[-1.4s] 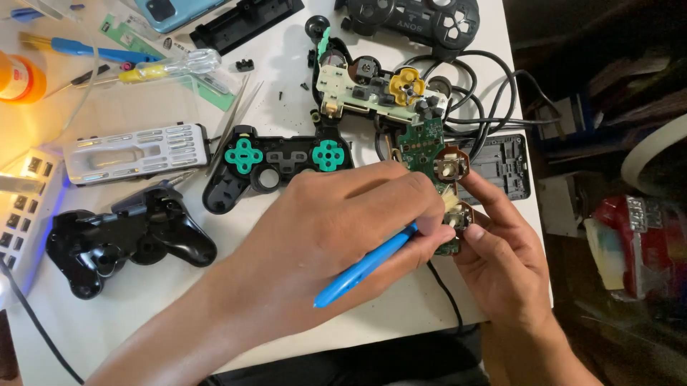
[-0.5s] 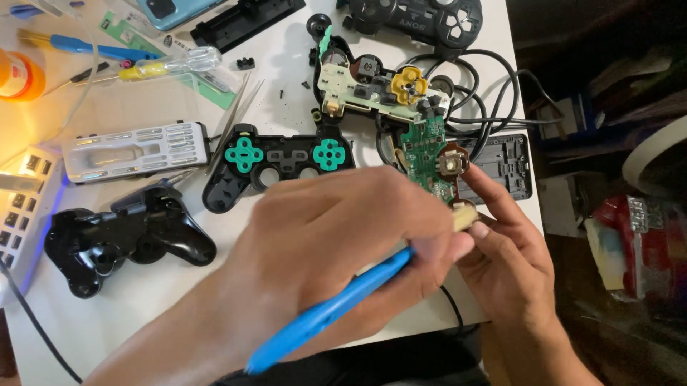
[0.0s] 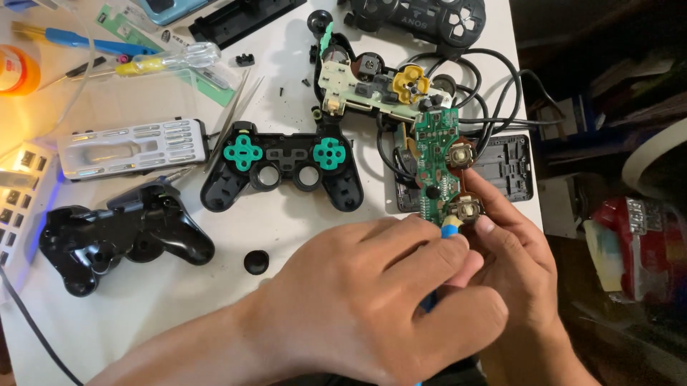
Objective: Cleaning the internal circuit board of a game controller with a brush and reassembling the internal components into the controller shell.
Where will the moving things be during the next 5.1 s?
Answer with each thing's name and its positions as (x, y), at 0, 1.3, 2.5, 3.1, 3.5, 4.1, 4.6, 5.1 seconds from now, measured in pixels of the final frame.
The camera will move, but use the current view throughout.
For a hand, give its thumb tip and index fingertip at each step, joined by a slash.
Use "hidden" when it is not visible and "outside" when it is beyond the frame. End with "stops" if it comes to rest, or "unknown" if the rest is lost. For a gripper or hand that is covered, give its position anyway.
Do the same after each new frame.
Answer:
blue-handled brush with pale bristles: (435, 284) (412, 285) (410, 290) (397, 257) (415, 274) (388, 246) (386, 248) (373, 250)
green controller circuit board with joystick modules: (443, 174) (440, 181) (439, 172) (437, 185) (431, 185) (430, 192) stops
left hand: (457, 256)/(441, 312) (471, 245)/(425, 269) (456, 233)/(425, 268) (462, 221)/(411, 243) (474, 235)/(413, 276) (466, 203)/(394, 248) (438, 200)/(378, 234) (431, 193)/(367, 233)
right hand: (482, 225)/(462, 174) (483, 223)/(454, 180) (480, 216)/(457, 169) (474, 228)/(458, 179) (466, 234)/(450, 180) (459, 239)/(445, 186) (476, 229)/(453, 184) (474, 229)/(453, 183)

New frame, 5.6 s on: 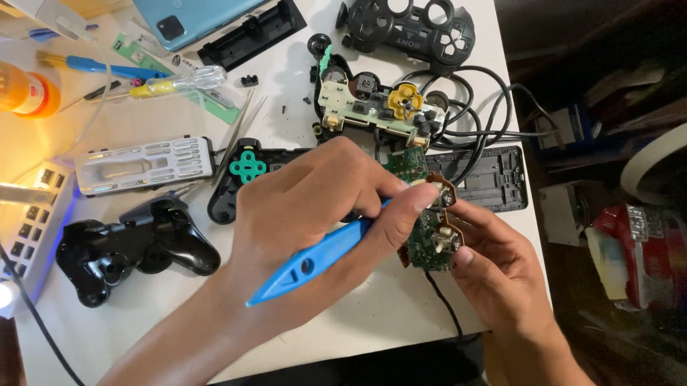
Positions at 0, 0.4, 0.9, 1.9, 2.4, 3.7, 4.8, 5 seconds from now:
blue-handled brush with pale bristles: (349, 236) (304, 225) (327, 235) (312, 172) (362, 256) (313, 251) (376, 260) (369, 247)
green controller circuit board with joystick modules: (427, 212) (423, 218) (423, 213) (415, 215) (414, 208) stops
left hand: (422, 203)/(371, 226) (370, 170)/(326, 204) (404, 223)/(369, 196) (346, 131)/(332, 143) (457, 264)/(385, 246) (423, 259)/(387, 238) (461, 267)/(399, 247) (450, 259)/(439, 244)
right hand: (461, 251)/(446, 202) (460, 255)/(441, 211) (462, 236)/(434, 205) (461, 228)/(437, 208) (463, 232)/(435, 206) (442, 253)/(437, 208) (443, 258)/(422, 214) (440, 253)/(416, 212)

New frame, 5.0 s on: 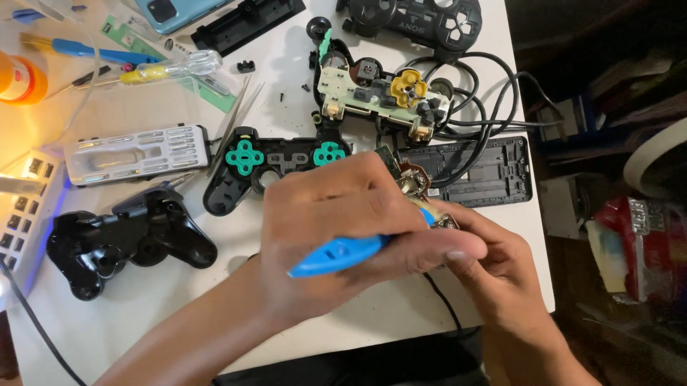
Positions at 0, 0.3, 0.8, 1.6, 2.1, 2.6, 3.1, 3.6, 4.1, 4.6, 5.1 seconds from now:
blue-handled brush with pale bristles: (376, 240) (385, 263) (384, 254) (385, 242) (372, 234) (379, 237) (453, 284) (434, 291) (383, 268) (393, 271) (354, 255)
left hand: (461, 253)/(449, 237) (476, 266)/(402, 249) (470, 253)/(417, 241) (466, 247)/(399, 236) (448, 231)/(424, 237) (442, 236)/(435, 239) (539, 376)/(441, 342) (503, 308)/(433, 290) (478, 284)/(401, 256) (474, 272)/(408, 259) (449, 263)/(425, 246)
right hand: (446, 246)/(420, 204) (460, 251)/(424, 202) (455, 247)/(426, 203) (452, 243)/(426, 202) (454, 236)/(424, 215) (454, 246)/(434, 203) (445, 236)/(429, 196) (446, 243)/(432, 197) (449, 238)/(440, 196) (449, 246)/(434, 199) (453, 239)/(444, 199)

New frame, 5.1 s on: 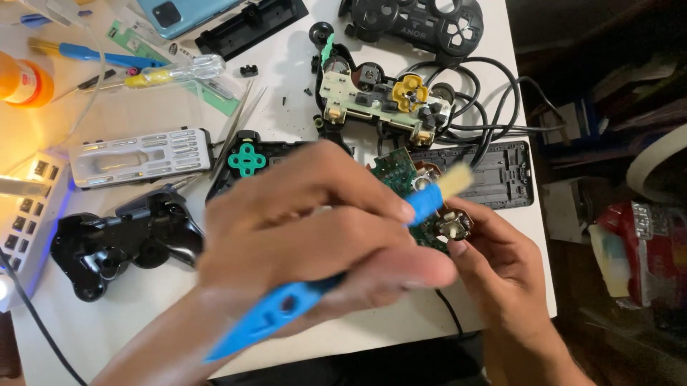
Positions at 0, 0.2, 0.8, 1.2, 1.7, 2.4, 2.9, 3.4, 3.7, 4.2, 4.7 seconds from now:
blue-handled brush with pale bristles: (354, 261) (363, 277) (267, 271) (325, 317) outside (328, 375) (333, 333) (216, 375) (226, 379) (282, 360) (299, 364)
green controller circuit board with joystick modules: (423, 206) (417, 207) (448, 209) (427, 267) (423, 345) outside (403, 362) (357, 294) (371, 282) (366, 270) (365, 265)
left hand: (449, 269)/(425, 252) (458, 284)/(383, 269) (356, 284)/(369, 252) (396, 325)/(385, 302) outside/(392, 367) outside (345, 340)/(380, 320) outside/(232, 345) outside/(229, 371) (258, 377)/(292, 359) (258, 351)/(309, 363)
right hand: (453, 242)/(445, 202) (447, 245)/(438, 202) (468, 250)/(464, 206) (462, 312)/(455, 252) (475, 350)/(447, 304) outside/(449, 379) (425, 369)/(442, 365) (379, 321)/(376, 308) (386, 302)/(386, 259) (388, 288)/(384, 252) (398, 277)/(387, 245)

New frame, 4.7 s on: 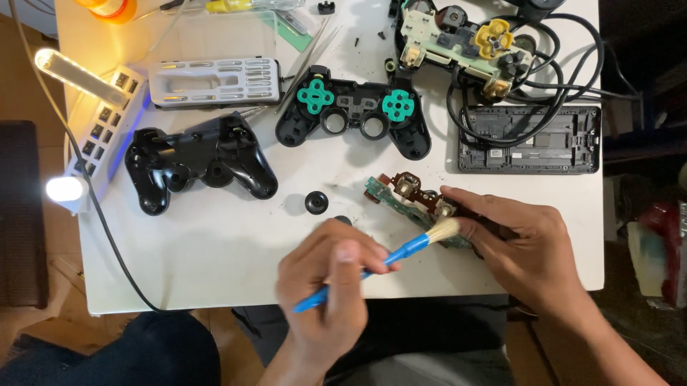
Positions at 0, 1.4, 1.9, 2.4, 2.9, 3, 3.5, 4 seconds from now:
blue-handled brush with pale bristles: (378, 265) (369, 260) (279, 274) (327, 254) (269, 252) (253, 271) (254, 290) (374, 295)
green controller circuit board with joystick modules: (423, 208) (429, 215) (431, 222) (430, 216) (450, 206) (452, 203) (482, 184) (519, 155)
left hand: (346, 243)/(381, 271) (362, 251)/(374, 258) (200, 279)/(270, 290) (301, 248)/(331, 255) (264, 268)/(269, 258) (256, 290)/(259, 291) (236, 312)/(245, 326) (276, 325)/(293, 268)
right hand: (455, 222)/(448, 189) (454, 234)/(455, 197) (475, 229)/(467, 195) (470, 221)/(463, 188) (491, 228)/(497, 194) (489, 233)/(498, 199) (523, 203)/(523, 171) (554, 197)/(553, 160)

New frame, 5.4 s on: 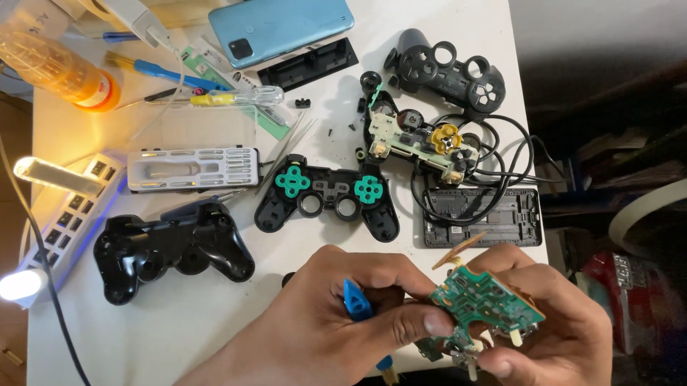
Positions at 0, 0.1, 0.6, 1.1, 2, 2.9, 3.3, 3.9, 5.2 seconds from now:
blue-handled brush with pale bristles: (369, 327) (375, 331) outside (385, 370) (297, 321) (366, 248) (341, 222) (303, 214) (304, 179)
green controller circuit board with joystick modules: (481, 311) (489, 315) (461, 307) (466, 288) (475, 257) (435, 235) (402, 206) (384, 216) (400, 175)
left hand: (452, 317)/(448, 322) (453, 315)/(457, 320) (218, 350)/(309, 354) (342, 368)/(389, 346) (269, 355)/(315, 282) (397, 212)/(412, 228) (357, 184)/(365, 207) (339, 178)/(348, 203) (262, 149)/(303, 193)
right hand: (493, 359)/(490, 294) (493, 345)/(486, 295) (473, 360)/(471, 299) (483, 346)/(489, 315) (477, 279)/(497, 249) (453, 269)/(477, 245) (400, 231)/(416, 172) (419, 182)/(380, 175) (419, 158)/(386, 139)

